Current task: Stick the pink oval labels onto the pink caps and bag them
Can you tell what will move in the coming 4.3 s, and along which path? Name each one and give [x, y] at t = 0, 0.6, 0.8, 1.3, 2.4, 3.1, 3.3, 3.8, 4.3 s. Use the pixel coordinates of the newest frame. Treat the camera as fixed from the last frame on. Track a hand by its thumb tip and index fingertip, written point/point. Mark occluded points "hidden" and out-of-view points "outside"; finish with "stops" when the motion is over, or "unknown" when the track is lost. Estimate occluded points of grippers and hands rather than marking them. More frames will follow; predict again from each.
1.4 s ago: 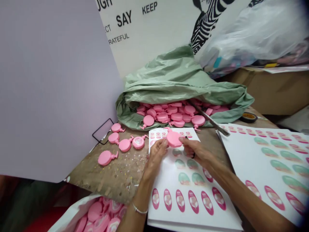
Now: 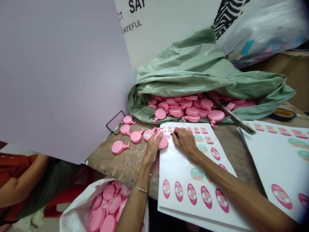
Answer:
pink bottle-shaped cap: [162, 142] [163, 142] [163, 142] [163, 142] [175, 159] [183, 156] stops
black tweezers: [174, 135] [174, 135] [174, 134] [173, 135] hidden [208, 153] [207, 153] stops
pink oval label: hidden hidden hidden hidden [165, 135] [188, 155] [187, 155] [185, 155] [184, 154]
left hand: [162, 134]/[162, 132] [162, 134]/[163, 132] [163, 135]/[163, 133] [163, 135]/[163, 133] [179, 152]/[180, 147] [170, 140]/[184, 145] [172, 141]/[185, 143] stops
right hand: [174, 134]/[174, 135] [174, 134]/[174, 136] [173, 134]/[173, 136] [170, 135]/[172, 135] [164, 132]/[173, 133] [193, 152]/[188, 150] [193, 151]/[188, 149] [191, 151]/[187, 149] [190, 150]/[188, 149]

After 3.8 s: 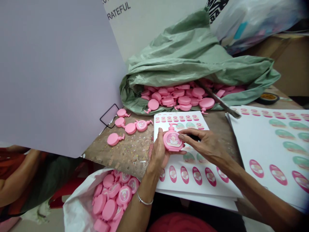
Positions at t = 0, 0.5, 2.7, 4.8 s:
pink bottle-shaped cap: [172, 140] [173, 140] [136, 136] [136, 136]
pink bottle-shaped cap: hidden hidden [189, 129] [162, 147]
white sheet of oval labels: [188, 156] [188, 156] [188, 156] [308, 155]
pink oval label: [173, 140] [174, 139] [136, 135] [136, 135]
left hand: [161, 128]/[174, 129] [161, 127]/[174, 129] [179, 136]/[174, 124] [164, 141]/[165, 141]
right hand: [179, 136]/[177, 135] [178, 135]/[177, 135] [204, 119]/[202, 125] [251, 146]/[247, 144]

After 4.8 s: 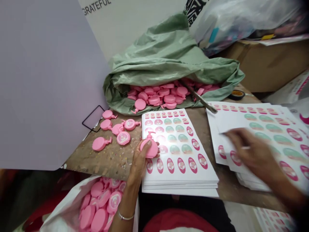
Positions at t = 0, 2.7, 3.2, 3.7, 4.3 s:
pink bottle-shaped cap: [150, 148] hidden [157, 150] [149, 151] [126, 133]
black tweezers: hidden [174, 148] [174, 148] [170, 125] [173, 104]
white sheet of oval labels: [265, 142] [240, 140] stops
right hand: [225, 138]/[222, 136] [162, 147]/[162, 143] [163, 147]/[163, 142] [162, 129]/[167, 120] [168, 107]/[170, 109]

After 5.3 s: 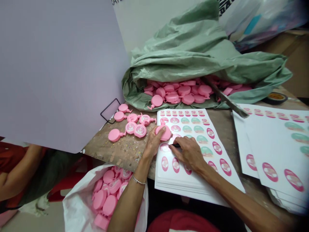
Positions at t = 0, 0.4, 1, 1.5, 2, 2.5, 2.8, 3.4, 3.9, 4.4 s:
pink bottle-shaped cap: [164, 133] [169, 137] [174, 140] stops
black tweezers: [176, 145] [195, 136] [193, 139] [193, 140] [194, 140] [194, 139] [199, 140] stops
pink oval label: [165, 148] [174, 135] [176, 140] [175, 139] [176, 140] stops
left hand: [165, 128]/[166, 127] [163, 126]/[170, 126] [164, 127]/[177, 129] [164, 128]/[178, 129] [164, 128]/[178, 129] [163, 128]/[178, 128] [166, 128]/[179, 129] stops
right hand: [171, 146]/[175, 147] [183, 134]/[180, 130] [184, 138]/[182, 135] [184, 138]/[181, 136] [184, 138]/[181, 137] [184, 139]/[181, 136] [185, 139]/[182, 137] stops

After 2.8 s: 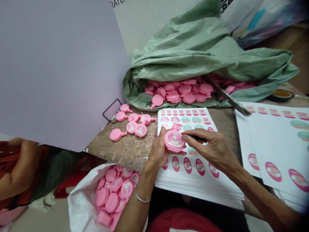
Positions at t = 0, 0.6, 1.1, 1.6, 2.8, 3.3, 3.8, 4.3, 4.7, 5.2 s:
pink bottle-shaped cap: [174, 140] [175, 141] [174, 140] [174, 140] [161, 142] [143, 127] [146, 130] [150, 134] stops
pink bottle-shaped cap: hidden hidden hidden hidden [189, 96] [188, 94] [156, 130] [170, 139] stops
black tweezers: [197, 139] [196, 139] [196, 138] [194, 138] [195, 117] [191, 100] [191, 125] [188, 135] [185, 138] [189, 135]
pink oval label: [175, 139] [176, 139] [176, 140] [175, 139] [160, 140] hidden hidden hidden hidden hidden
left hand: [165, 127]/[178, 128] [165, 127]/[178, 129] [165, 128]/[178, 129] [165, 127]/[179, 129] [165, 137]/[163, 132] [148, 128]/[146, 126] [159, 123]/[158, 121] [174, 133]/[173, 132] stops
right hand: [183, 137]/[180, 135] [185, 138]/[181, 135] [184, 138]/[181, 135] [184, 139]/[182, 135] [182, 119]/[189, 110] [190, 102]/[190, 99] [186, 127]/[186, 125] [186, 133]/[187, 135] [183, 136]/[185, 139] [186, 134]/[188, 137]

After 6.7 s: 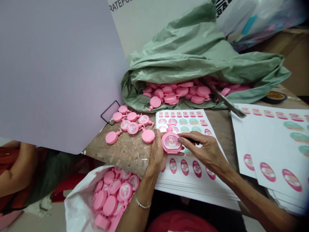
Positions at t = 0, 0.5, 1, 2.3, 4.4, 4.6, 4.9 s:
pink bottle-shaped cap: [171, 142] [171, 143] hidden [112, 131] stops
pink bottle-shaped cap: hidden hidden hidden [177, 116] hidden [161, 143] [164, 143]
black tweezers: [191, 140] [190, 140] [190, 140] [189, 130] [184, 127] [185, 136] [187, 140]
pink oval label: [172, 142] [172, 141] [172, 142] [112, 130] stops
pink oval label: hidden hidden hidden hidden [167, 127] [166, 138] [166, 142]
right hand: [179, 139]/[176, 136] [179, 139]/[176, 136] [179, 138]/[178, 135] [184, 113]/[185, 125] [174, 125]/[175, 127] [173, 136]/[171, 133] [173, 139]/[171, 138]

